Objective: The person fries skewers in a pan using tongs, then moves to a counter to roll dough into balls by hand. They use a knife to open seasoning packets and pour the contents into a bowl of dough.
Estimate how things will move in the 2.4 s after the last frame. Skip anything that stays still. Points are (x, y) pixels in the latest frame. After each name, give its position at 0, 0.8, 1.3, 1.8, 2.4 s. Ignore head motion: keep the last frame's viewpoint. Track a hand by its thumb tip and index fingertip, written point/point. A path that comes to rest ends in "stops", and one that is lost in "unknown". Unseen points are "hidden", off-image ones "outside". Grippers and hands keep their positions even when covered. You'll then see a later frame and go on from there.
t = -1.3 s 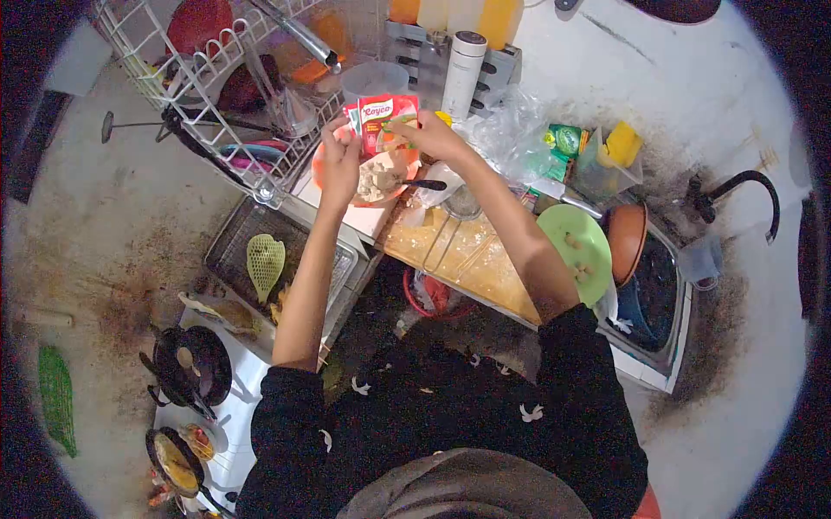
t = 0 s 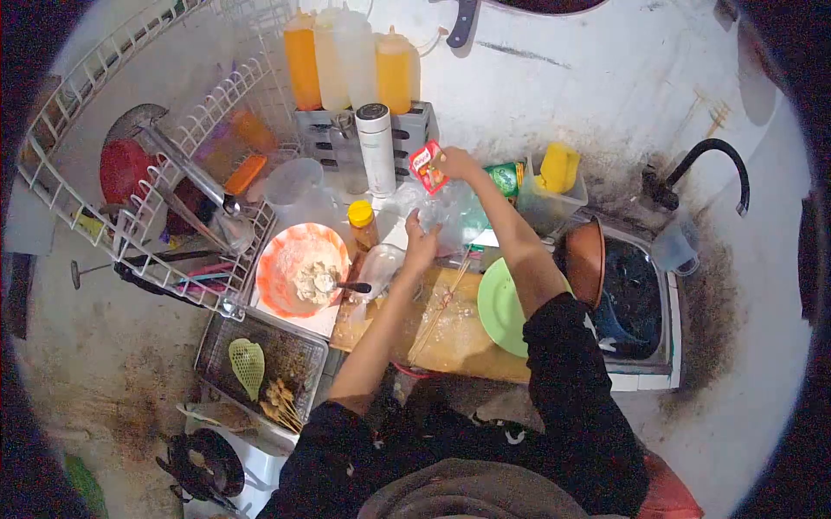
red Royco seasoning packet: (427, 167) (510, 273) (489, 240) (463, 202) (426, 195)
large clear plastic bag: (448, 214) (477, 252) (466, 270) (439, 213) (425, 185)
left hand: (438, 224)/(417, 209) (473, 278)/(460, 256) (457, 262)/(431, 208) (397, 219)/(427, 200) (398, 195)/(375, 151)
right hand: (428, 161)/(440, 156) (517, 274)/(511, 279) (506, 254)/(509, 238) (481, 208)/(489, 205) (382, 295)/(378, 283)

